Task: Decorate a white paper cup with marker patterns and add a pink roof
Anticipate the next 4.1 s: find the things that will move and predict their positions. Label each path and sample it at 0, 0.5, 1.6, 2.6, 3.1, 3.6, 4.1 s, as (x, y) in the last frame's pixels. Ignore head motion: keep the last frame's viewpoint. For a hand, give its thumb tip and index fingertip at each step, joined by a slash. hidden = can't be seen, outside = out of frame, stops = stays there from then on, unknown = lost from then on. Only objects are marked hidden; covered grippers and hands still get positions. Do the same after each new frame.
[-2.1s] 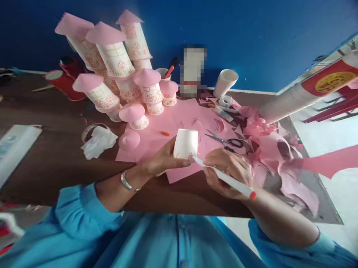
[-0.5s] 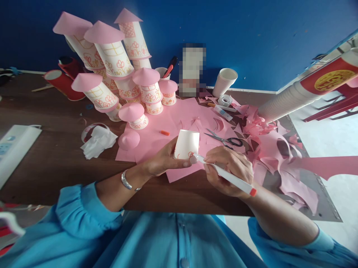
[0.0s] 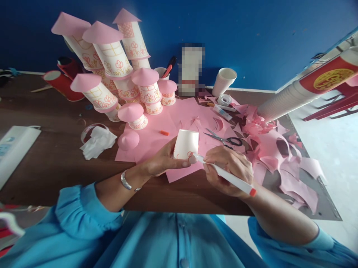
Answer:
white marker with red end: (225, 175) (227, 174) (226, 176) (232, 177) (214, 141) (219, 141) (211, 144)
left hand: (195, 165)/(193, 149) (193, 164)/(193, 146) (193, 162)/(193, 146) (193, 164)/(193, 146) (182, 158)/(194, 139) (173, 129)/(175, 130) (198, 165)/(199, 142)
right hand: (207, 160)/(205, 163) (209, 158)/(207, 162) (209, 161)/(207, 166) (208, 166)/(205, 161) (189, 163)/(203, 130) (192, 157)/(205, 131) (188, 161)/(198, 131)

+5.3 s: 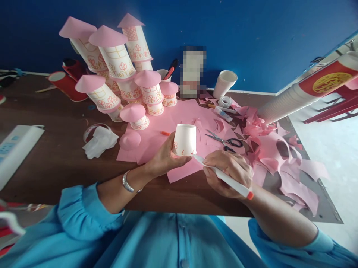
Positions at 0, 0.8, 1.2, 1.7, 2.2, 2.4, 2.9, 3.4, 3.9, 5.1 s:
left hand: (195, 159)/(187, 138) (197, 160)/(189, 141) (195, 158)/(190, 142) (192, 159)/(194, 145) (193, 162)/(194, 138) (194, 164)/(192, 134) stops

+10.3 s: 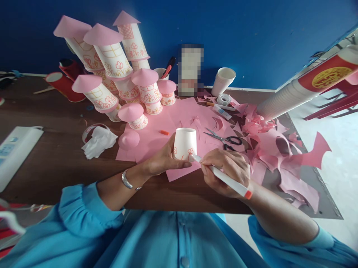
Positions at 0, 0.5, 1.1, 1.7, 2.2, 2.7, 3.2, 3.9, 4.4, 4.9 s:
white paper cup with flower drawings: (185, 144) (185, 140) (187, 141) (184, 138) (184, 138) (181, 137) (183, 139) (183, 139) (188, 145) (197, 135)
white marker with red end: (221, 176) (231, 163) (216, 153) (214, 152) (223, 162) (227, 163) (214, 145) (206, 138) (203, 141) (216, 135)
left hand: (194, 166)/(191, 137) (188, 158)/(191, 134) (185, 158)/(194, 145) (189, 156)/(191, 137) (190, 157)/(187, 130) (191, 155)/(183, 129) (194, 157)/(181, 127) (193, 157)/(180, 125) (195, 161)/(185, 125) (165, 125)/(165, 115)
right hand: (206, 161)/(203, 167) (214, 161)/(209, 151) (196, 156)/(199, 141) (200, 151)/(196, 141) (207, 159)/(206, 141) (211, 160)/(209, 145) (206, 146)/(202, 131) (198, 144)/(196, 128) (186, 156)/(191, 131) (201, 139)/(206, 122)

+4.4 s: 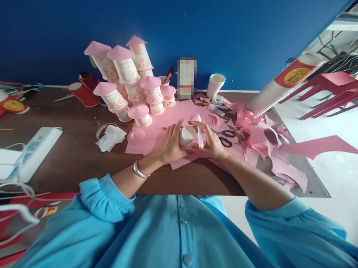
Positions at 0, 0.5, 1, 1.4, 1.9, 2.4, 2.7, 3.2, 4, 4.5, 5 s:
white paper cup with flower drawings: (187, 136) (194, 127) (193, 127) stops
white marker with red end: (200, 132) (212, 127) (208, 123) (207, 123) (206, 120) (212, 133) (205, 131) (201, 134) (180, 122) (183, 113) (183, 113)
red marker cap: (165, 128) (165, 128) (168, 133) (168, 131) (169, 132) (172, 137) (179, 136) (181, 140) (171, 127) hidden hidden
white marker with orange end: (217, 106) (217, 106) (217, 106) (217, 106) (217, 106) (217, 106) (217, 106) (217, 106) (219, 105) (220, 91) (189, 128)
orange marker cap: (206, 104) (206, 104) (206, 104) (206, 104) (206, 104) (206, 104) (206, 104) (206, 104) (206, 104) (214, 81) (172, 128)
left hand: (195, 152)/(185, 120) (168, 121)/(167, 113) (169, 134)/(173, 125) (170, 132)/(171, 131) (173, 134)/(170, 135) (172, 137)/(173, 137) (177, 138)/(178, 137) (184, 141)/(183, 141) (168, 128)/(172, 129) (172, 125)/(171, 120) (174, 125)/(174, 125)
right hand: (186, 146)/(190, 124) (198, 131)/(202, 116) (197, 134)/(197, 118) (194, 134)/(197, 119) (196, 130)/(198, 117) (199, 138)/(199, 136) (193, 139)/(195, 139) (187, 140)/(190, 144) (224, 110)/(222, 109) (223, 101)/(223, 99) (195, 132)/(193, 131)

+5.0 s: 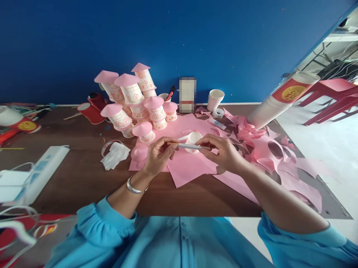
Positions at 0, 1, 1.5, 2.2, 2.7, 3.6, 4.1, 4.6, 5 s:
white paper cup with flower drawings: (194, 140) (195, 142) (189, 140) (198, 145) (194, 148) (184, 144) (182, 142) stops
white marker with orange end: (192, 147) (217, 129) (243, 116) (219, 126) (214, 128) (215, 131) (216, 134) (210, 147) (205, 154)
left hand: (177, 144)/(178, 143) (192, 151)/(190, 131) (188, 136)/(186, 131) (196, 166)/(201, 141) (197, 166)/(199, 141) (193, 160)/(192, 135) (192, 155)/(190, 135) (190, 150)/(188, 132) (190, 155)/(187, 140)
right hand: (198, 150)/(196, 148) (234, 117)/(224, 125) (236, 125)/(235, 120) (195, 151)/(208, 133) (191, 153)/(203, 134) unknown

